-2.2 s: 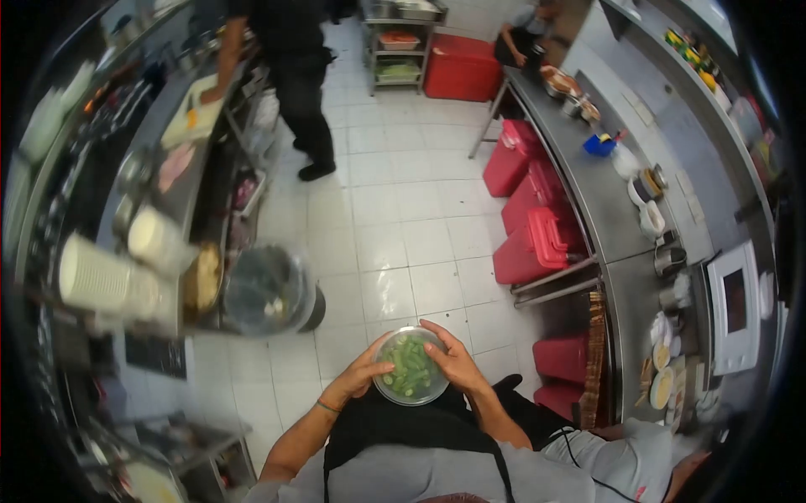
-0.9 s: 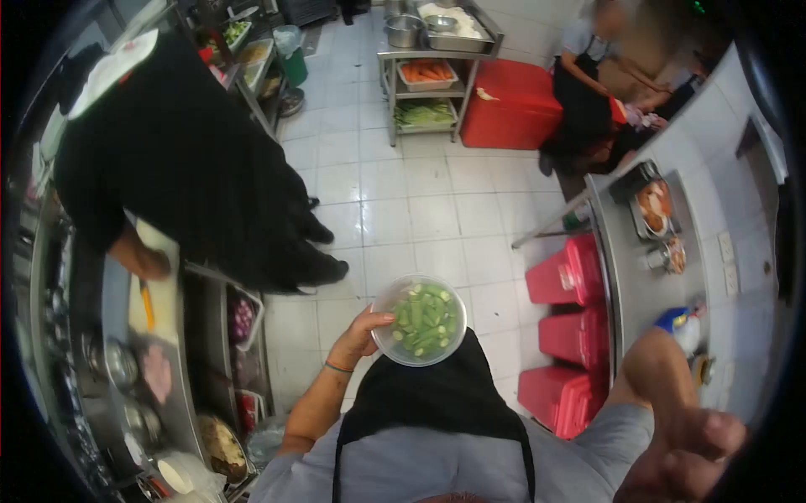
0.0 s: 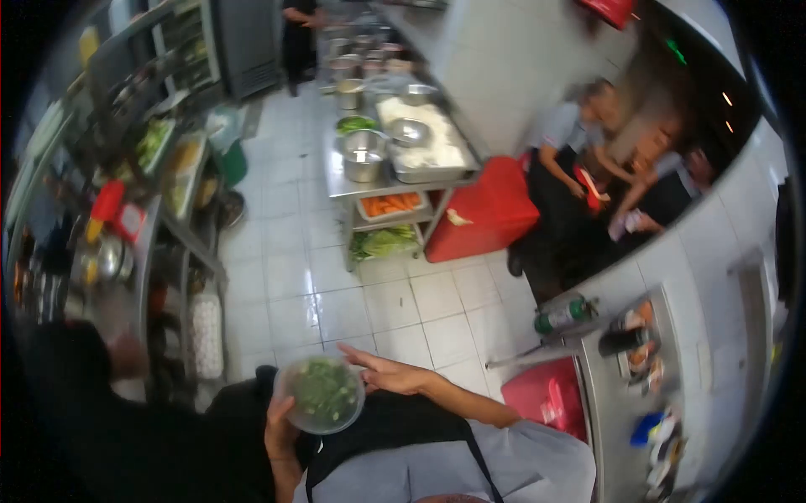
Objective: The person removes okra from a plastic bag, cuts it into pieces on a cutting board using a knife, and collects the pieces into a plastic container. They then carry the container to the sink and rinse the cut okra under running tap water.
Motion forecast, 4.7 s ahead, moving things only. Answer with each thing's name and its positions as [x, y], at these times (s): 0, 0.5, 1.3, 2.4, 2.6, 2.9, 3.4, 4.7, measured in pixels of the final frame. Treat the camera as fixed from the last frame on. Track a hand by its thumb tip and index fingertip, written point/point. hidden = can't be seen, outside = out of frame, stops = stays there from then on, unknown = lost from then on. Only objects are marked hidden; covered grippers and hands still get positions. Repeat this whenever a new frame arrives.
clear plastic container of cut okra: [320, 395] [299, 322] hidden [197, 321] [196, 317] [198, 286] [202, 208] [217, 182]
clear round plastic lid: [320, 392] [296, 321] hidden [194, 321] [193, 318] [196, 287] [201, 210] [217, 182]
left hand: [292, 399]/[296, 371] [254, 363]/[236, 340] unknown
right hand: [356, 376]/[340, 347] [301, 300]/[283, 300] [216, 306]/[220, 308] [190, 308]/[197, 319] [190, 300]/[195, 310] [195, 271]/[199, 284] [210, 196]/[209, 209] [222, 176]/[224, 178]

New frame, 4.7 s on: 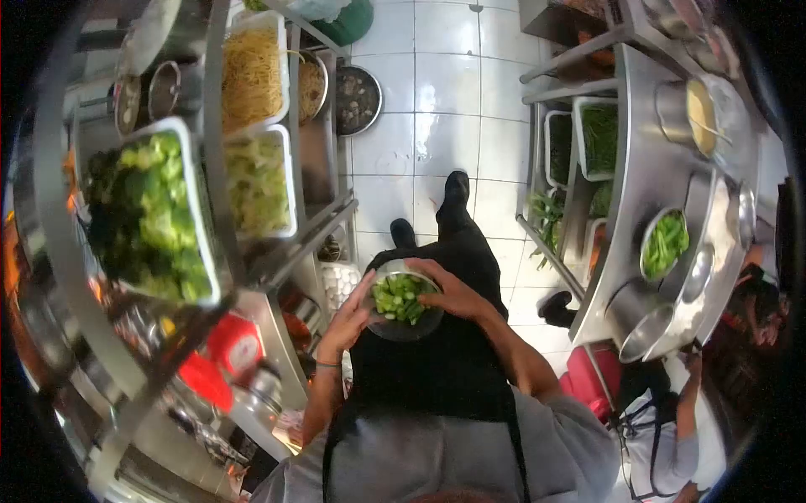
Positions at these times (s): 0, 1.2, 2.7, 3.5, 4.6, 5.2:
clear plastic container of cut okra: [403, 303] [424, 226] outside hidden hidden hidden
clear round plastic lid: [403, 299] [425, 227] outside hidden hidden hidden
left hand: [370, 301]/[370, 274] [385, 169]/[385, 168] outside unknown
right hand: [416, 300]/[406, 262] [438, 230]/[435, 207] outside unknown

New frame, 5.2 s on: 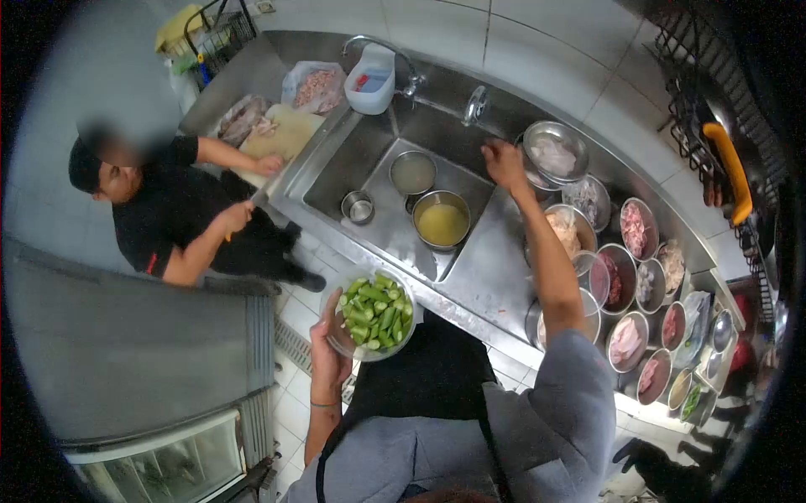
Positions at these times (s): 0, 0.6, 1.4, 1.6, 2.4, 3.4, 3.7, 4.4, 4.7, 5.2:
clear plastic container of cut okra: [373, 314] [395, 218] [463, 191] [462, 193] [452, 192] [416, 195] [415, 195] [445, 195] stops
chrome gooseneck faucet with tap handle: [476, 106] [494, 121] [478, 107] stops
left hand: [323, 319]/[341, 291] [363, 212]/[374, 203] [439, 183]/[450, 175] [438, 184]/[449, 173] [432, 190]/[447, 183] [408, 196]/[411, 175] [416, 202]/[416, 177] [423, 187]/[431, 185] [426, 180]/[434, 179] [424, 167]/[434, 179]
right hand: [485, 148]/[490, 144] [468, 124]/[473, 120] [445, 206]/[454, 180] [446, 208]/[453, 183] [462, 197]/[459, 182] [404, 191]/[423, 185] [407, 189]/[423, 185] [452, 202]/[456, 189] [539, 273]/[548, 262] [547, 289]/[574, 272]

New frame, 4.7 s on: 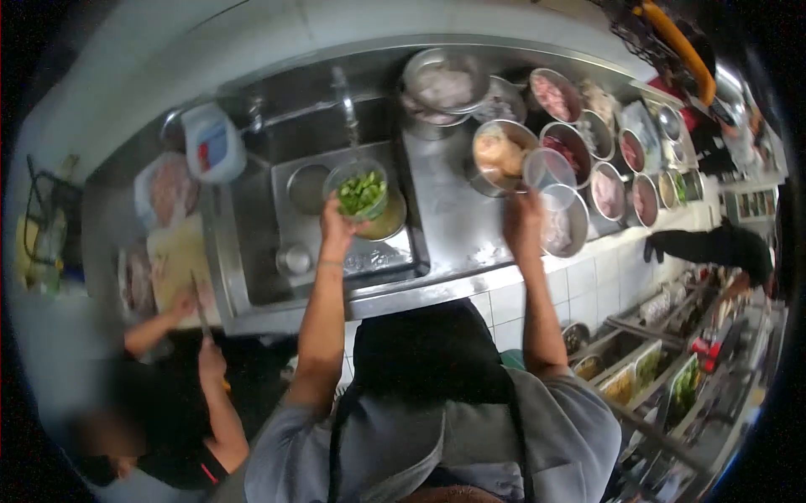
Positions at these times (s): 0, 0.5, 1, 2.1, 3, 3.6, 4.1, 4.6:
clear plastic container of cut okra: [358, 191] [360, 187] [364, 201] [368, 196] [364, 182] [372, 216] [410, 300] [428, 312]
clear round plastic lid: [549, 177] [549, 177] [549, 176] [555, 172] [552, 174] [538, 166] [491, 288] [430, 310]
left hand: [337, 196]/[340, 187] [324, 185]/[339, 186] [332, 196]/[345, 197] [337, 196]/[349, 192] [328, 185]/[343, 178] [336, 228]/[349, 214] [372, 311]/[384, 292] [388, 321]/[401, 301]
right hand: [509, 204]/[511, 190] [519, 207]/[533, 176] [525, 207]/[535, 176] [549, 205]/[561, 206] [546, 210]/[561, 213] [541, 207]/[556, 204] [502, 304]/[512, 297] [450, 346]/[453, 343]

